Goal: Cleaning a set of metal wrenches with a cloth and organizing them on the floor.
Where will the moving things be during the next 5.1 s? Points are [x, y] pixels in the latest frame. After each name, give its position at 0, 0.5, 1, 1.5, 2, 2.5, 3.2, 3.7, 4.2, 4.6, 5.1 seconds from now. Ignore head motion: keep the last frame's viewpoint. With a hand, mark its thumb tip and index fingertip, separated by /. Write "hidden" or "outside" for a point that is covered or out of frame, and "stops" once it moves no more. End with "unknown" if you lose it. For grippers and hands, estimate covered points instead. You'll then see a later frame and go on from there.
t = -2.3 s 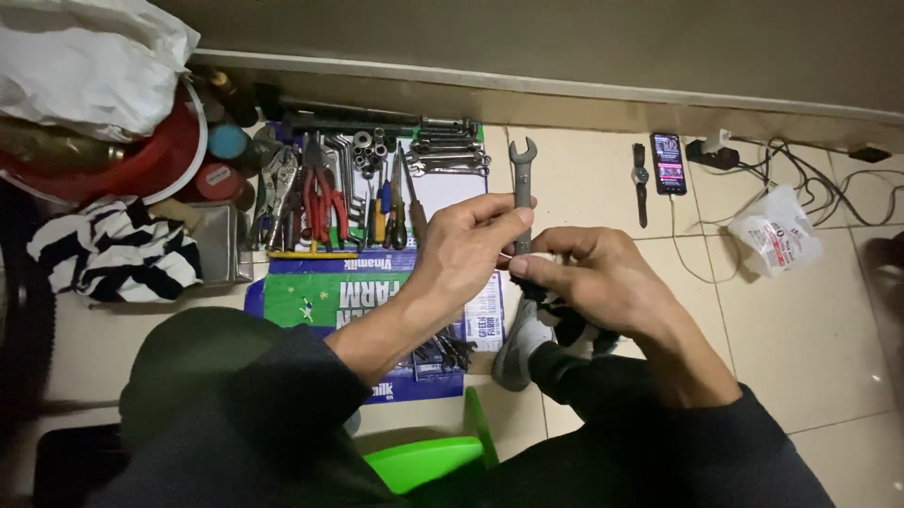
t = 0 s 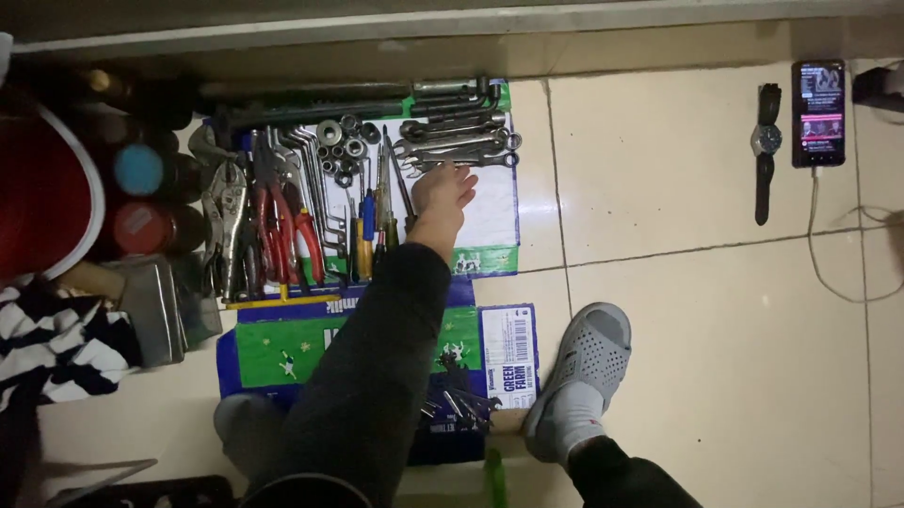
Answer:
left hand: [450, 167]/[454, 168] [440, 281]/[447, 284] [455, 424]/[445, 431] [478, 402]/[466, 421] [458, 415]/[457, 412] [453, 410]/[457, 422] [466, 407]/[459, 409] [463, 401]/[460, 404] [455, 386]/[455, 397] [472, 401]/[455, 403] [461, 396]/[455, 400]

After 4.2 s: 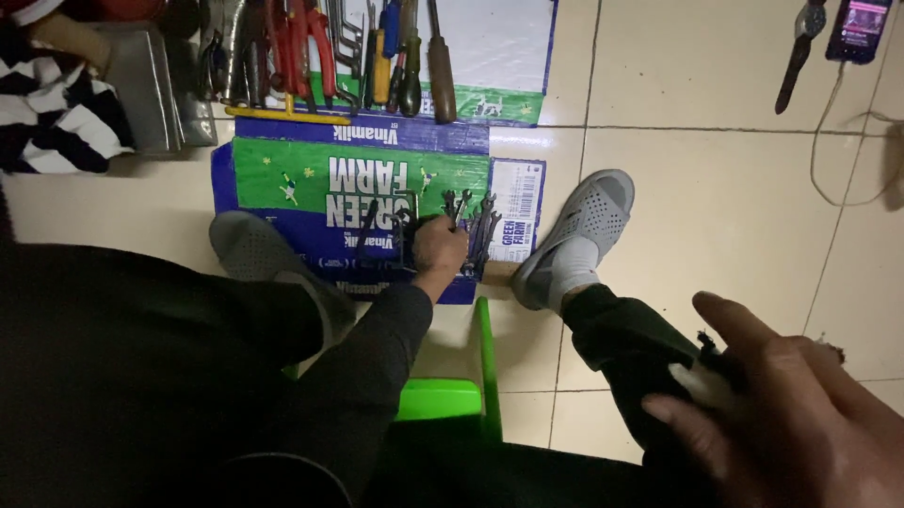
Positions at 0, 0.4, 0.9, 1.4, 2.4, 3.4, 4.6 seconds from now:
black and white striped cloth: [709, 378] [702, 375] [729, 371] [727, 365] hidden [708, 449] [683, 393]
slim silver open-end wrench: hidden hidden hidden hidden [690, 237] [597, 394] [608, 374]
left hand: [460, 229]/[458, 240] [475, 246]/[457, 248] [465, 239]/[457, 244] [469, 240]/[456, 238] [693, 313]/[666, 266] [598, 428]/[621, 345] [564, 466]/[593, 385]
right hand: [651, 409]/[700, 301] [650, 405]/[697, 290] [663, 392]/[728, 304] [669, 389]/[723, 292] unknown

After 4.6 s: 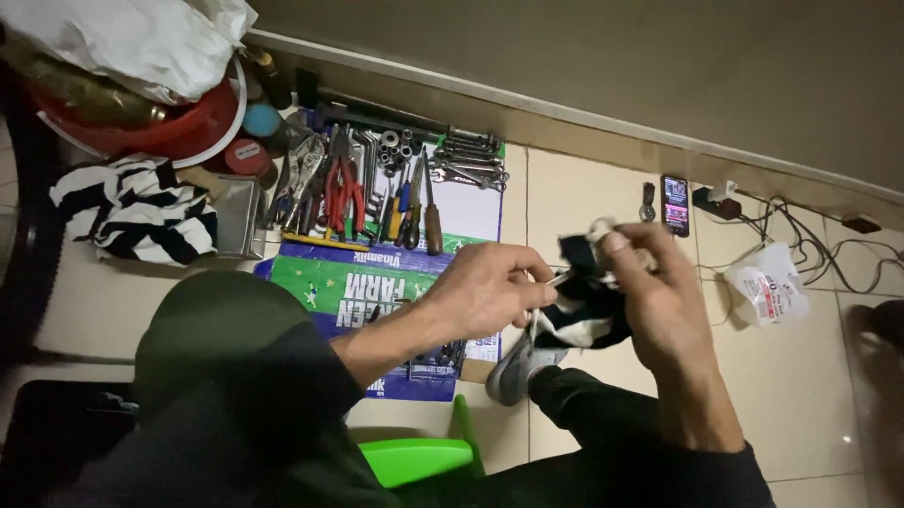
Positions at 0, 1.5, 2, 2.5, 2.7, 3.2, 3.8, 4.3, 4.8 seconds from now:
black and white striped cloth: [586, 294] [547, 304] [565, 298] [556, 306] [565, 297] [553, 299] [568, 344] [552, 288] [561, 313]
slim silver open-end wrench: [557, 279] [559, 231] [563, 240] [553, 245] [562, 235] [547, 229] [567, 235] [548, 222] [552, 216]
left hand: [546, 298]/[552, 288] [551, 262]/[550, 249] [565, 234]/[553, 218] [553, 211]/[550, 219] [538, 199]/[545, 205] [534, 188]/[535, 200] [576, 223]/[579, 208] [548, 193]/[542, 198] [553, 213]/[556, 223]
right hand: [600, 233]/[600, 231] [568, 236]/[550, 247] [539, 242]/[542, 264] [537, 279]/[545, 288] [588, 241]/[587, 236] [547, 260]/[550, 255] [600, 250]/[574, 275] [548, 259]/[558, 261] [561, 247]/[562, 261]

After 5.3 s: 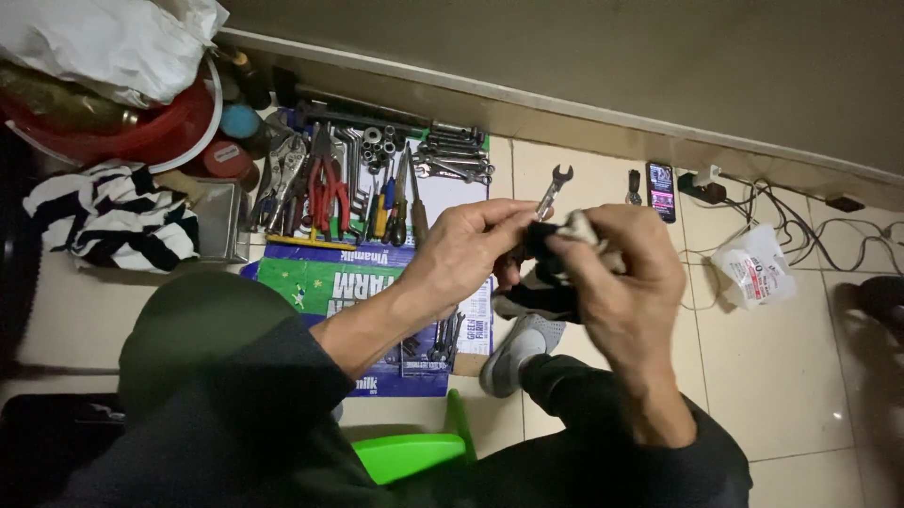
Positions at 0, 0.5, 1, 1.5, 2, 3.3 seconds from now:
black and white striped cloth: [551, 268] [539, 279] [568, 254] [567, 266] [589, 270] [584, 282]
slim silver open-end wrench: [540, 214] [545, 213] [551, 254] [555, 259] [558, 264] [559, 295]
left hand: [526, 213]/[547, 207] [533, 223]/[562, 208] [539, 247]/[562, 236] [549, 257]/[570, 231] [545, 267]/[571, 237] [550, 318]/[563, 306]
right hand: [552, 237]/[578, 222] [551, 249]/[559, 222] [587, 217]/[594, 191] [581, 220]/[585, 199] [594, 225]/[622, 189] [609, 232]/[595, 242]

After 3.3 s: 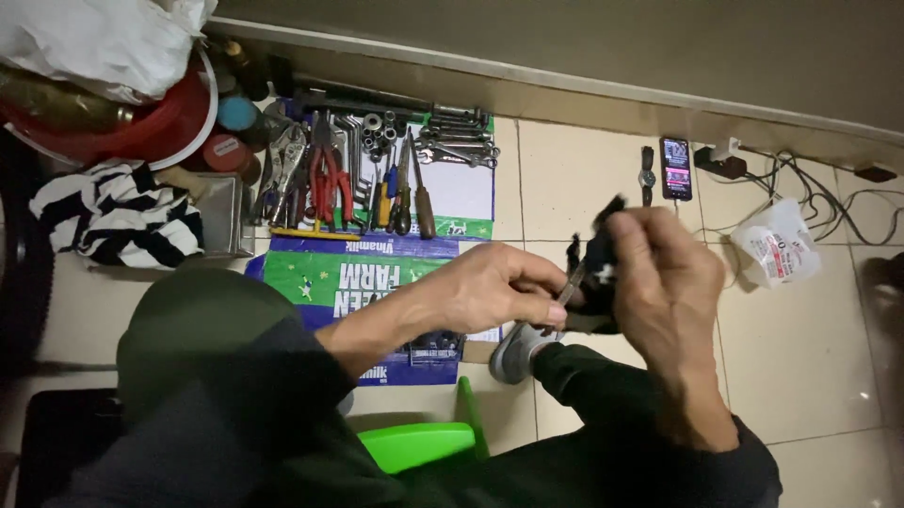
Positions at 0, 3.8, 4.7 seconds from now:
black and white striped cloth: [596, 275] [612, 310] [619, 306]
left hand: [560, 313]/[574, 300] [452, 321]/[439, 327] [445, 338]/[438, 325]
right hand: [622, 221]/[607, 233] [598, 326]/[603, 288] [603, 322]/[613, 281]

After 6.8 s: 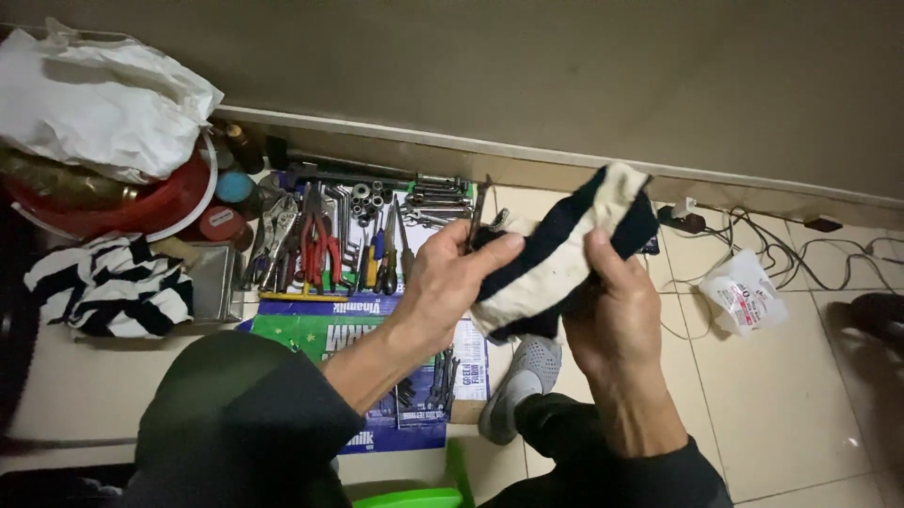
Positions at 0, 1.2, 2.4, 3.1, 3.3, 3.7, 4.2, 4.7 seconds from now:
black and white striped cloth: [565, 254] [526, 293] [551, 296] [565, 306] [531, 316] [566, 301] [535, 308] [609, 265]
dark thin open-end wrench: [473, 229] [481, 216] [563, 238] [556, 259] [541, 261] [553, 261] [538, 264] [526, 248]
left hand: [533, 240]/[512, 248] [529, 219]/[515, 226] [527, 255]/[538, 280] [522, 277]/[529, 296] [512, 275]/[518, 298] [521, 276]/[527, 301] [510, 276]/[530, 259] [502, 259]/[511, 260]
right hand: [597, 233]/[578, 212] [548, 285]/[542, 248] [627, 238]/[551, 227] [589, 234]/[596, 251] [544, 244]/[547, 253] [592, 230]/[590, 240] [543, 241]/[546, 247] [646, 231]/[640, 233]

